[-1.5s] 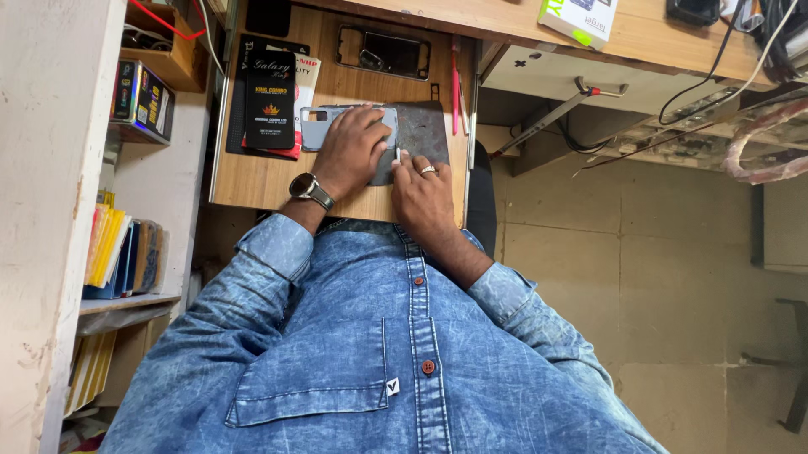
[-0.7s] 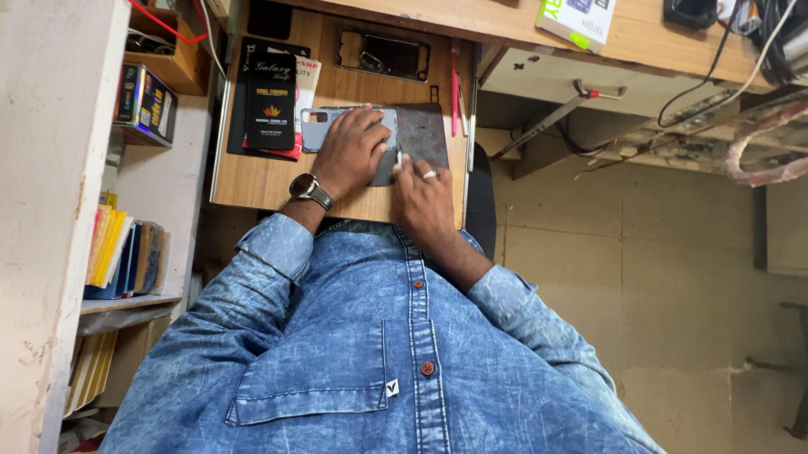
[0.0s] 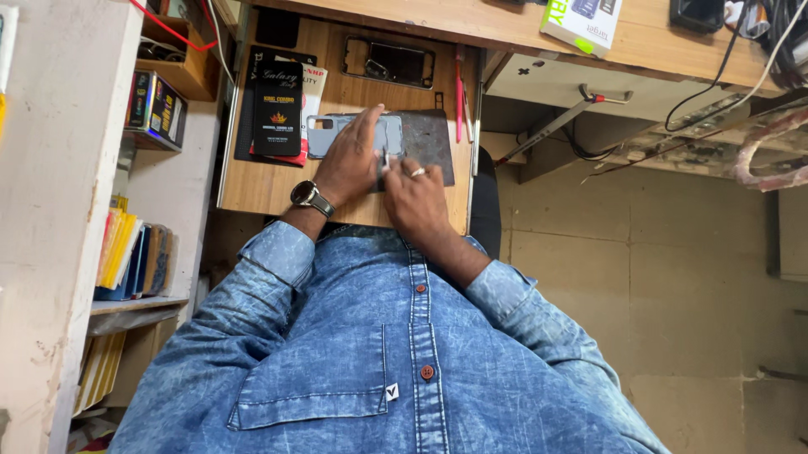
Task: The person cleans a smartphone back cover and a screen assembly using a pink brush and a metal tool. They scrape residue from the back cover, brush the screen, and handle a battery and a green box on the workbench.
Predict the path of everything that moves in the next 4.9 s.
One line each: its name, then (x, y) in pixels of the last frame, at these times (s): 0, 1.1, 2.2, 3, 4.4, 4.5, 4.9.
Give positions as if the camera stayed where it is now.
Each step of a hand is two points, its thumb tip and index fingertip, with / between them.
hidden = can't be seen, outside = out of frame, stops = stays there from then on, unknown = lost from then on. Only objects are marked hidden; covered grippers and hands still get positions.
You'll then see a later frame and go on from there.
grey-blue phone back cover: (353, 135) (387, 120) (357, 135) (372, 112) (377, 99) (386, 127) (409, 153)
metal craft knife: (386, 161) (442, 172) stops
pink toothbrush: (458, 101) (458, 101) (460, 96) (445, 142) (427, 166) (435, 154) (413, 172)
left hand: (376, 150)/(377, 104) (375, 129)/(385, 99) (325, 106)/(377, 109) (331, 99)/(389, 89) (330, 71)/(397, 67) (336, 84)/(397, 89) (352, 108)/(416, 120)
right hand: (392, 185)/(392, 170) (431, 173)/(434, 162) (446, 134)/(460, 113) (454, 159)/(451, 148) (427, 181)/(429, 177) (440, 170)/(444, 164) (423, 180)/(421, 165)

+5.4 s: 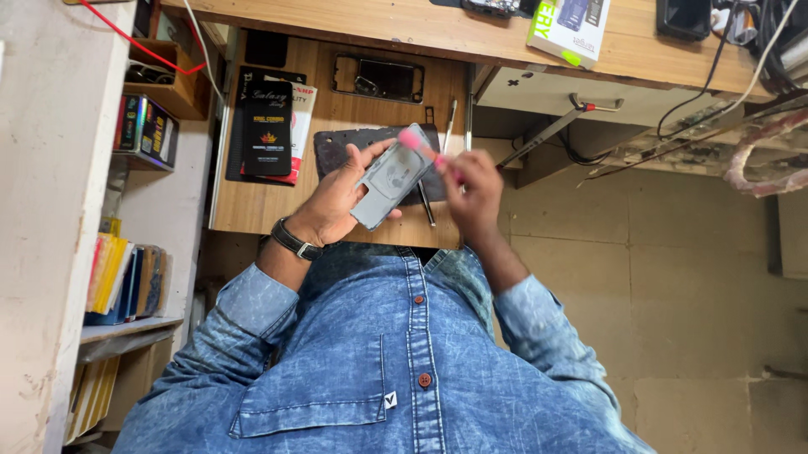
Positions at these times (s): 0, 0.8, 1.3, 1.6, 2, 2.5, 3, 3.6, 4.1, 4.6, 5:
grey-blue phone back cover: (393, 175) (387, 162) (380, 157) (382, 155) (385, 136) (327, 96) (384, 138) (375, 162) (363, 96) (332, 147) (341, 163)
pink toothbrush: (436, 159) (401, 196) (408, 195) (400, 186) (396, 171) (387, 185) (417, 147) (461, 133) (447, 138) (431, 151) (435, 161)
left hand: (348, 144)/(398, 141) (333, 134)/(383, 130) (323, 125)/(378, 120) (325, 124)/(383, 121) (331, 118)/(383, 108) (299, 111)/(346, 80) (339, 134)/(394, 127) (325, 135)/(380, 137) (334, 103)/(358, 81) (327, 168)/(312, 123) (359, 186)/(324, 141)
right hand: (438, 172)/(437, 165) (427, 189)/(427, 189) (429, 190)/(426, 179) (422, 175)/(425, 172) (408, 175)/(409, 166) (395, 192)/(398, 186) (420, 159)/(422, 150) (446, 152)/(447, 148) (460, 167)/(464, 157) (429, 156)/(437, 151) (364, 92)/(373, 85)

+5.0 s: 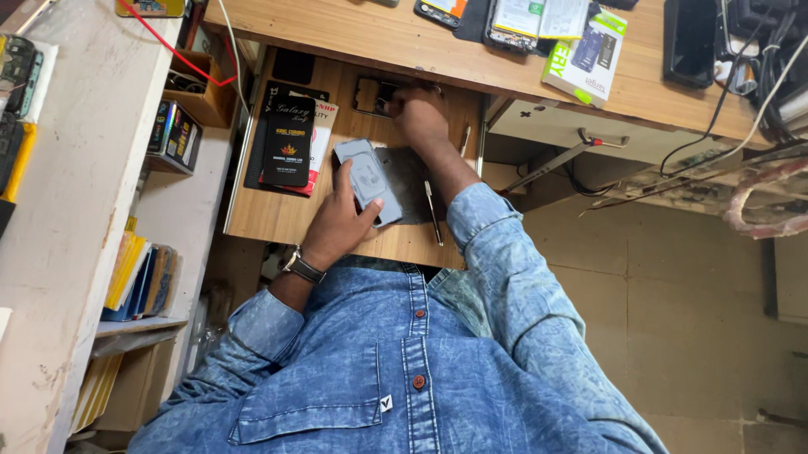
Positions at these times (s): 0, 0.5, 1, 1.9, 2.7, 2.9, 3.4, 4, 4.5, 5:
pink toothbrush: (453, 181) (457, 193) (462, 205) (463, 193) (485, 190) (486, 194) (495, 174) (545, 206) (482, 203) (481, 197)
phone frame with shiny plate: (384, 98) (384, 98) (384, 98) (384, 98) (384, 98) (384, 98) (384, 98) (384, 98) (405, 105) (411, 108)
small camera lens cover: (389, 105) (385, 141) (374, 170) (410, 177) (467, 180) (463, 179) (458, 189) (399, 182) hidden hidden
left hand: (379, 202)/(348, 157) (362, 174)/(357, 156) (360, 172)/(360, 154) (390, 182)/(409, 155) (440, 178)/(460, 155) (437, 181)/(456, 155) (449, 184)/(455, 179) (407, 181)/(403, 163) (390, 132)/(372, 117) (395, 135)/(399, 77)
right hand: (388, 111)/(396, 104) (395, 146)/(395, 146) (386, 174)/(388, 170) (472, 209)/(475, 203) (478, 215)/(478, 211) (478, 212)/(478, 207) (457, 189)/(457, 185) (521, 213)/(515, 212) (469, 218)/(474, 198) (451, 225)/(458, 213)

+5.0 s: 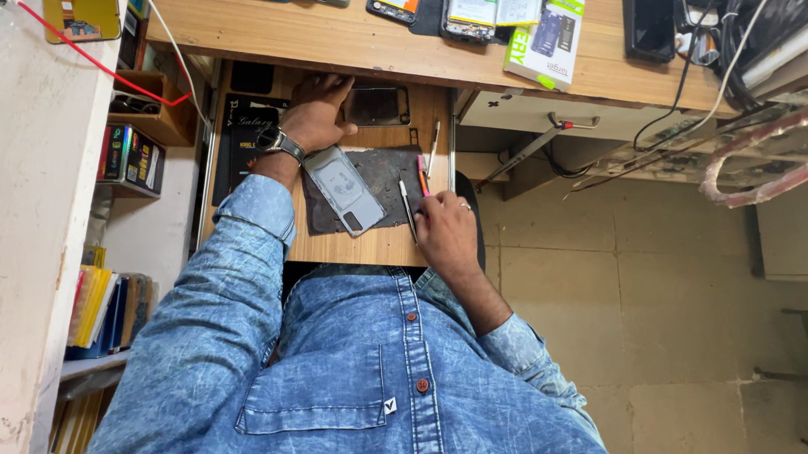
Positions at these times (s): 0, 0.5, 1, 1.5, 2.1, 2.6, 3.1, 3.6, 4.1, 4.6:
pink toothbrush: (424, 185) (428, 220) stops
phone frame with shiny plate: (366, 105) (361, 111) (357, 136) (334, 179) (324, 188) (349, 158) (359, 152) (371, 151) stops
left hand: (354, 133)/(350, 75) (333, 133)/(353, 84) (325, 147)/(357, 105) (312, 156)/(325, 147) (309, 163)/(320, 148) (310, 145)/(299, 107) (312, 147)/(307, 110) (318, 170)/(306, 140) (322, 165)/(316, 153) (309, 150)/(319, 148)
right hand: (418, 218)/(424, 206) (408, 129)/(424, 122) (397, 151)/(397, 136) (375, 211)/(371, 199) (375, 223)/(361, 210) (395, 191)/(395, 184) (405, 188)/(408, 178) (411, 183)/(424, 164) (361, 228)/(376, 197) (365, 230)/(378, 200)

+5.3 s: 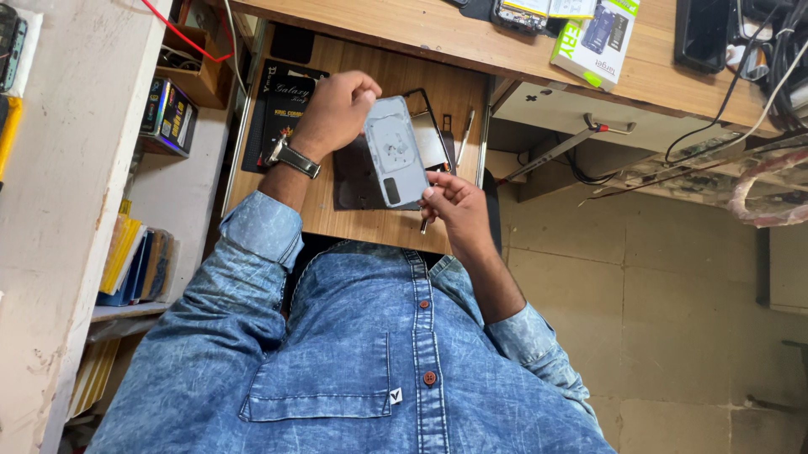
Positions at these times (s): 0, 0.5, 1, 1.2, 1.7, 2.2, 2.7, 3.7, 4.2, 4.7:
grey-blue phone back cover: (395, 151) (435, 145) (448, 142) (454, 128) (457, 33) (446, 4) outside (444, 0) stops
pink toothbrush: (466, 208) (466, 208) (466, 208) (466, 208) (466, 208) (466, 208) (466, 208) (466, 208) (481, 201) (482, 179)
phone frame with shiny plate: (428, 132) (428, 132) (428, 132) (428, 132) (428, 132) (428, 132) (428, 132) (428, 132) (445, 139) (400, 120)
right hand: (427, 190)/(423, 176) (460, 190)/(455, 176) (470, 192)/(466, 176) (476, 182)/(472, 167) (468, 98)/(466, 83) (452, 65)/(459, 53) (451, 53)/(460, 41) (480, 95)/(473, 100) (462, 208)/(474, 197) (475, 203)/(476, 193)

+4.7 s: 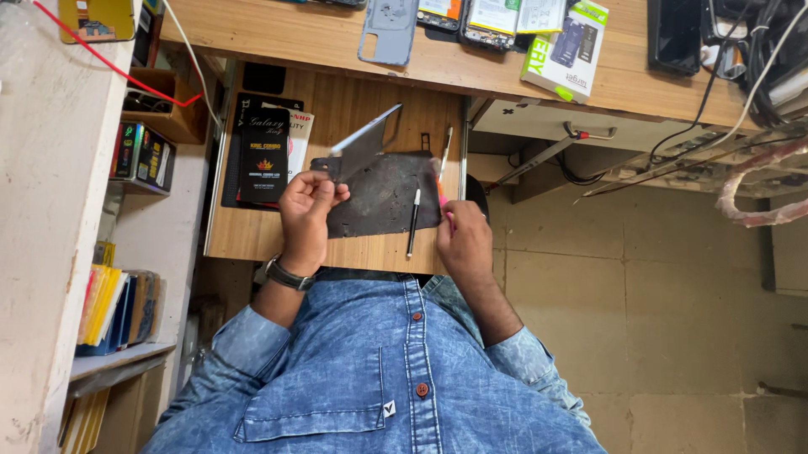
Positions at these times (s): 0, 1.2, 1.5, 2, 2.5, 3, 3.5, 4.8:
metal craft knife: (413, 223) (433, 216) (426, 222) (414, 219) (416, 191) (445, 219) (420, 236) (413, 240)
phone frame with shiny plate: (357, 146) (341, 153) (338, 151) (341, 162) (363, 203) (369, 222) (381, 229) (389, 222)
left hand: (331, 181)/(332, 180) (300, 187)/(301, 183) (300, 190)/(292, 178) (305, 191)/(298, 180) (337, 152)/(344, 141) (381, 204)/(376, 182) (393, 214)/(390, 201) (395, 236)/(388, 207)
right hand: (447, 217)/(447, 207) (426, 213)/(435, 207) (420, 215)/(427, 216) (407, 233)/(420, 218) (411, 199)/(423, 178) (456, 201)/(449, 199) (413, 215)/(418, 210) (406, 223)/(410, 218)

